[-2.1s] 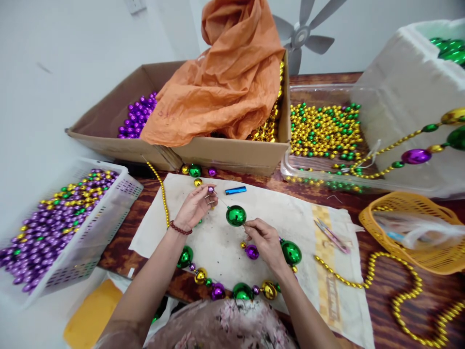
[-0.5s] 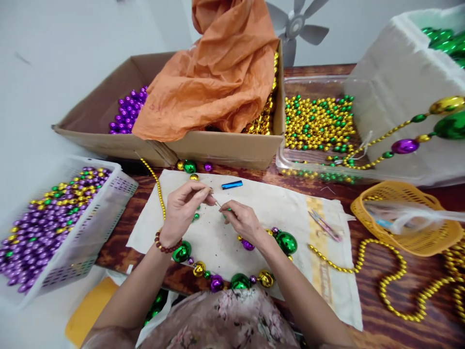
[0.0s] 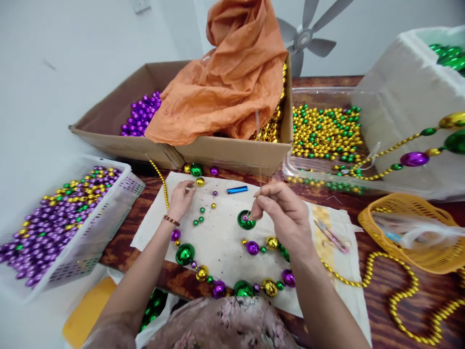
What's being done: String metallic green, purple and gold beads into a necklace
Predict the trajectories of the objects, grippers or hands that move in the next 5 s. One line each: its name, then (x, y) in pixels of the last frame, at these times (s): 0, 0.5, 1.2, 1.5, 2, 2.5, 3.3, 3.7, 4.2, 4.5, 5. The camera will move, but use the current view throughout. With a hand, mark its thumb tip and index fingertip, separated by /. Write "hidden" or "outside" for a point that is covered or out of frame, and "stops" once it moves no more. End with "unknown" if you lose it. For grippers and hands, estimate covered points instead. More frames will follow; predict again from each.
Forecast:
long beading needle: (259, 160) (267, 160) (228, 217) (228, 218) (226, 214) (227, 210) (218, 214) (218, 213) (218, 212) (221, 203) (231, 197)
small purple bead: (246, 217) (250, 215) (248, 206) stops
medium gold bead: (200, 181) (204, 184) (209, 188) (210, 188) (217, 198) (230, 214) (225, 223) (226, 223) (225, 222) (230, 219) (234, 213)
small green bead: (202, 209) (202, 209) hidden hidden hidden (201, 209) (204, 196) (205, 194) (206, 194) (224, 208) (232, 201)
left hand: (196, 187)/(195, 184) (205, 179)/(199, 182) (206, 185)/(210, 181) (206, 185)/(210, 181) (216, 199)/(220, 188) (201, 211)/(204, 208) (204, 196)/(208, 192) (205, 195)/(207, 191) (208, 197)/(209, 191) (209, 183)/(212, 182) (216, 176)/(221, 171)
right hand: (260, 197)/(257, 199) (265, 203)/(260, 203) (239, 235)/(235, 238) (239, 236)/(235, 238) (233, 227)/(230, 229) (237, 226)/(234, 228) (235, 235)/(229, 237) (235, 235)/(229, 236) (234, 234)/(229, 235) (235, 229)/(233, 232) (239, 225)/(235, 225)

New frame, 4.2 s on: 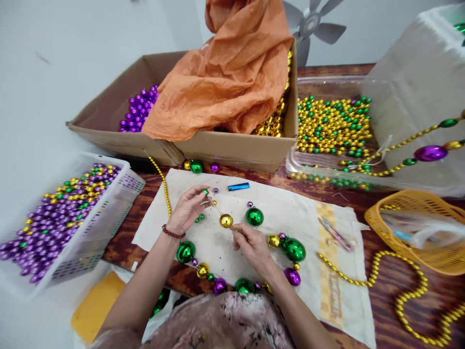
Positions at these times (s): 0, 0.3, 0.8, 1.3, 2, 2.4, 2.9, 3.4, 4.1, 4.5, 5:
long beading needle: (219, 210) (221, 201) (231, 194) (222, 200) (221, 202) (221, 202) (223, 198) (231, 199) (219, 204) (219, 205) (220, 201)
medium gold bead: (226, 220) (230, 217) (235, 212) (232, 217) (232, 218) (231, 218) (230, 210) (238, 212) (230, 217) (230, 218) (226, 215)
small green bead: (206, 192) (225, 206) (233, 199) (225, 205) (225, 207) (224, 206) (224, 199) (232, 200) (222, 207) (222, 208) (221, 204)
medium purple bead: (214, 168) (214, 168) (211, 173) (208, 179) (205, 178) (207, 180) (218, 189) (227, 190) (215, 199) (215, 199) (216, 194)
small gold bead: (214, 203) (214, 203) (214, 203) (214, 203) (214, 203) (214, 203) (214, 203) (214, 202) (201, 185) (202, 186) (212, 184)
left hand: (207, 195)/(208, 189) (209, 180)/(212, 180) (217, 173)/(222, 168) (204, 175)/(209, 172) (200, 174)/(206, 172) (201, 175)/(206, 173) (209, 185)/(217, 182) (214, 204)/(218, 204) (201, 184)/(204, 181) (202, 183)/(206, 181) (211, 181)/(214, 181)
right hand: (235, 233)/(229, 234) (236, 228)/(234, 231) (239, 224)/(236, 223) (238, 226)/(236, 230) (239, 228)/(236, 232) (238, 228)/(235, 231) (237, 220)/(234, 223) (243, 220)/(241, 224) (237, 226)/(234, 230) (237, 226)/(234, 230) (231, 224)/(231, 227)

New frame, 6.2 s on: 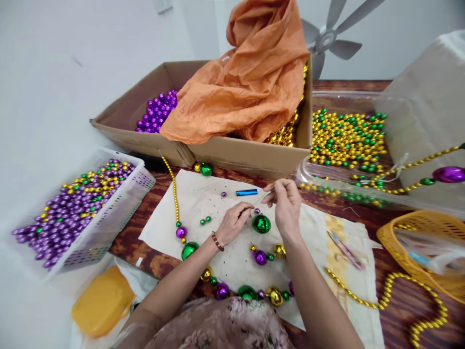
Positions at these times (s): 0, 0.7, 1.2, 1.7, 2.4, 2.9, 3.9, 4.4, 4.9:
long beading needle: (264, 197) (267, 179) (297, 150) (319, 113) (311, 126) (267, 167) (230, 208) (230, 208) (228, 204)
small purple bead: (257, 211) (257, 211) (246, 217) (255, 222) (251, 218) stops
medium gold bead: (236, 224) (237, 226) (242, 219) (248, 226) (244, 224) stops
large green bead: (206, 169) (206, 169) (206, 169) (206, 169) (206, 169) (204, 167) (214, 178) (215, 178) (221, 186)
left hand: (249, 210)/(254, 210) (247, 210)/(248, 214) (248, 206)/(250, 206) (236, 209)/(236, 208) (230, 210)/(233, 210) (211, 166)/(200, 163) (208, 171)/(212, 173) (209, 173)/(213, 171) (216, 184)/(218, 175)
right hand: (274, 182)/(272, 189) (253, 192)/(254, 194) (282, 171)/(275, 180) (297, 151)/(282, 166) (278, 169)/(270, 172) (256, 197)/(250, 196) (242, 225)/(237, 226) (242, 226)/(237, 227) (237, 218)/(232, 221)

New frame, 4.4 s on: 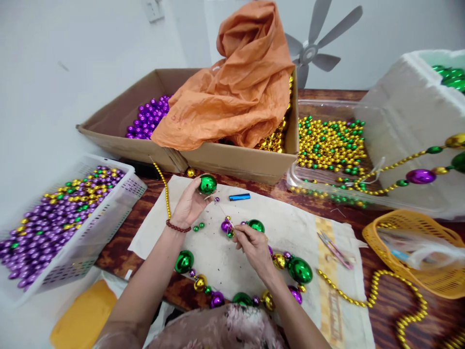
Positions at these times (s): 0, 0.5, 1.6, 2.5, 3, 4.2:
long beading needle: (224, 213) (222, 210) (228, 210) (229, 206) (222, 204) (243, 181)
large green bead: (208, 184) (214, 192) (227, 202) (232, 208) (228, 212) (229, 198)
small purple bead: (217, 199) hidden hidden (209, 186) (206, 184) hidden
left hand: (202, 179)/(206, 177) (209, 191)/(211, 180) (225, 201)/(226, 194) (208, 185)/(210, 183) (206, 182)/(209, 181) (240, 188)/(240, 194)
right hand: (236, 231)/(230, 232) (230, 223)/(226, 227) (234, 220)/(232, 219) (238, 221)/(236, 224) (239, 225)/(236, 228) (246, 171)/(245, 177)

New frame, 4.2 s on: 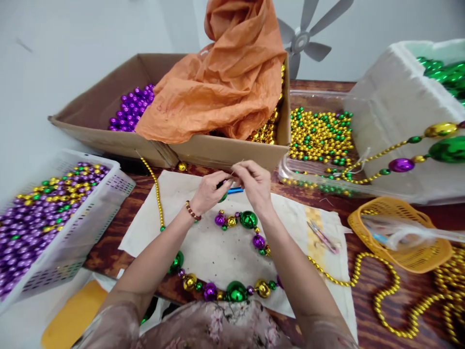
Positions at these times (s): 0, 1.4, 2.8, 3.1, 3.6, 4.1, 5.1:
long beading needle: (235, 174) (233, 158) (223, 196) (223, 197) (222, 196) (221, 187) (221, 191)
large green bead: (222, 192) (223, 208) stops
medium gold bead: (182, 167) hidden (206, 170) (206, 170) (206, 171) (218, 181) (226, 197)
small green bead: (194, 220) (194, 220) (194, 220) (194, 220) (194, 220) (197, 207) (203, 177)
left hand: (233, 182)/(234, 187) (198, 170)/(197, 169) (202, 162)/(206, 165) (200, 165)/(205, 165) (199, 166)/(203, 166) (213, 173)/(216, 174) (203, 176)/(205, 171)
right hand: (239, 164)/(237, 171) (229, 187)/(226, 185) (233, 213)/(228, 214) (235, 213)/(228, 215) (234, 213)/(228, 214) (230, 204)/(224, 205) (234, 206)/(229, 207)

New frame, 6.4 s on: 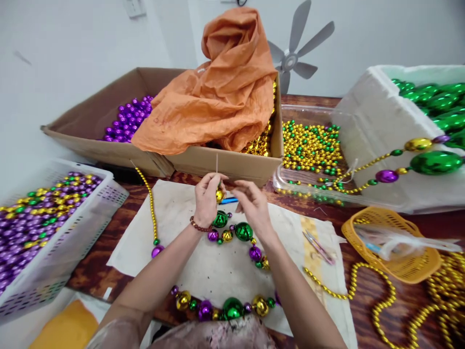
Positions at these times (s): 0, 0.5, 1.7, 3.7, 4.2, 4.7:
long beading needle: (217, 172) (262, 165) (252, 186) (242, 212) stops
green, purple and gold bead strand: (232, 308) (233, 308) (233, 311) (240, 313) (240, 308) (241, 303)
medium gold bead: (219, 196) hidden (190, 200) stops
left hand: (223, 175)/(226, 181) (239, 187)/(236, 197) (175, 188)/(177, 191) (174, 194)/(175, 196) stops
right hand: (232, 192)/(232, 184) (250, 169)/(246, 173) (249, 203)/(249, 209) unknown

